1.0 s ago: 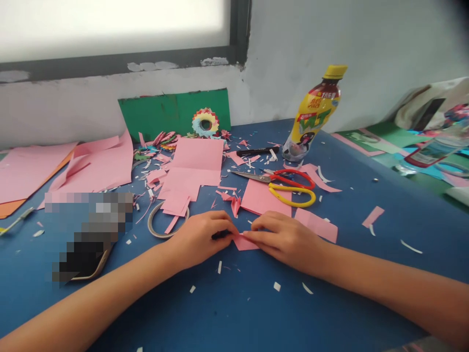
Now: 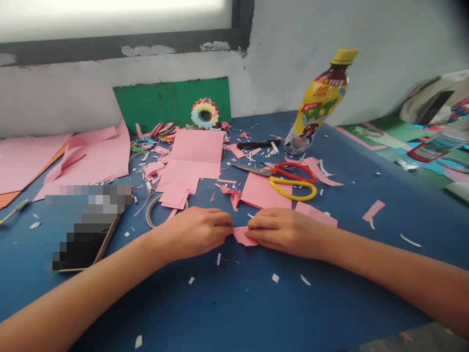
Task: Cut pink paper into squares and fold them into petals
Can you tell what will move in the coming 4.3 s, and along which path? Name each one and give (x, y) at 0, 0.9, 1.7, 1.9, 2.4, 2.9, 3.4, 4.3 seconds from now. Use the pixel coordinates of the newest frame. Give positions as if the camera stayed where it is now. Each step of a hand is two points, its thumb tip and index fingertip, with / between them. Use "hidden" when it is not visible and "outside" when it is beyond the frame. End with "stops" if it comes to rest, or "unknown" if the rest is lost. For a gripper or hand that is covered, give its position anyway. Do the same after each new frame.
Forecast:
left hand: (228, 235)/(228, 237) (229, 240)/(240, 236) (226, 240)/(238, 235) (225, 239)/(235, 235) (233, 239)/(242, 238) (242, 259)/(239, 247) (240, 260)/(241, 245) (231, 270)/(246, 261)
right hand: (254, 239)/(250, 240) (254, 237)/(246, 235) (259, 236)/(250, 234) (262, 239)/(259, 233) (256, 240)/(248, 246) (246, 236)/(244, 238) (242, 232)/(246, 234) (240, 231)/(247, 233)

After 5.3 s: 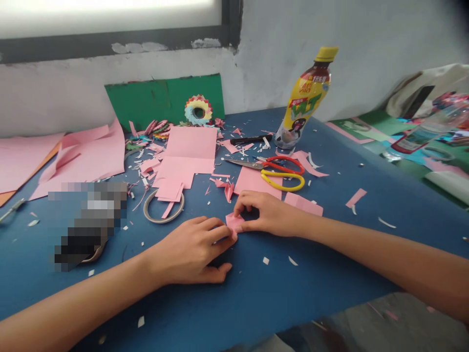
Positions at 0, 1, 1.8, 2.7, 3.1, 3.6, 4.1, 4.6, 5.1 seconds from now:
folded pink paper petal: (234, 223) (234, 227) (232, 228) (232, 228) (231, 225) (231, 225) (233, 210) stops
left hand: (229, 265)/(236, 243) (232, 239)/(232, 226) (224, 229)/(225, 231) (225, 227)/(232, 221) (227, 225)/(228, 228) (228, 225)/(228, 228) (227, 218)/(228, 215) (225, 220)/(234, 220) (227, 215)/(228, 215)
right hand: (236, 227)/(238, 219) (239, 229)/(239, 226) (245, 230)/(241, 233) (239, 227)/(233, 226) (239, 224)/(232, 219) (233, 225)/(228, 225) (239, 215)/(230, 213) (241, 218)/(233, 218) (236, 212)/(231, 213)

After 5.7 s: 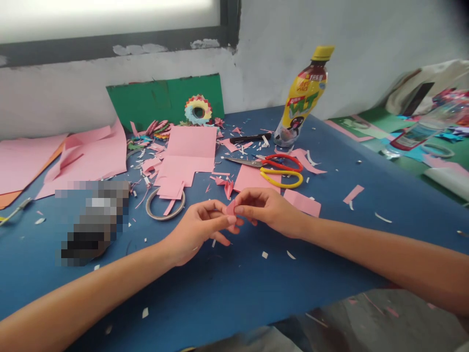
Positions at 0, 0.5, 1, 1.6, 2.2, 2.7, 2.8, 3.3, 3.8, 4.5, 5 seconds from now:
folded pink paper petal: (231, 209) (235, 211) (240, 207) (234, 218) (238, 217) (236, 220) (238, 219) (235, 217) (235, 217) (235, 224) (236, 219)
left hand: (237, 217)/(231, 219) (231, 221)/(232, 220) (235, 225)/(228, 228) (224, 218)/(227, 224) (233, 227)/(230, 230) (238, 231)/(235, 220) (236, 227)/(236, 219) (232, 223)/(236, 222) (234, 222)/(233, 228) (237, 230)/(239, 229) (235, 225)/(236, 228)
right hand: (233, 211)/(234, 211) (238, 216)/(236, 215) (248, 211)/(251, 212) (248, 227)/(241, 228) (241, 223)/(248, 224) (246, 228)/(249, 232) (246, 229)/(248, 232) (238, 221)/(239, 213) (236, 216)/(240, 223) (235, 228)/(240, 233) (236, 223)/(226, 212)

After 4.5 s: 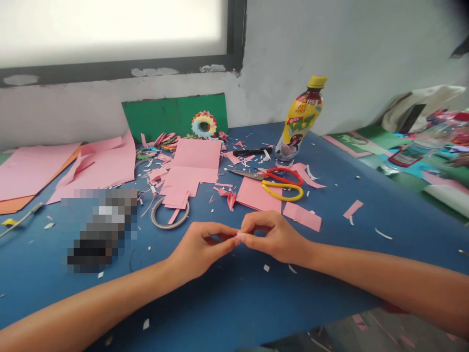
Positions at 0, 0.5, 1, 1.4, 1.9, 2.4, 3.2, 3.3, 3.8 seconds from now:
folded pink paper petal: (239, 235) (240, 230) (236, 224) (228, 218) (231, 206) (231, 206) (231, 206) (231, 206) hidden
small pink paper square: (176, 198) (176, 198) (176, 198) (176, 198) (176, 198) (177, 203) (217, 241) (220, 235) (223, 216)
left hand: (240, 241)/(241, 240) (238, 236)/(239, 239) (240, 233)/(243, 240) (229, 215)/(230, 230) (214, 195)/(209, 210) (189, 212)/(187, 194) (220, 227)/(218, 232) (223, 225)/(221, 230) (214, 219)/(211, 223)
right hand: (238, 239)/(243, 244) (239, 235)/(230, 223) (239, 229)/(228, 220) (243, 215)/(233, 205) (257, 191)/(252, 191) (251, 203)/(248, 200) (225, 232)/(222, 227) (227, 226)/(228, 230) (232, 218)/(229, 217)

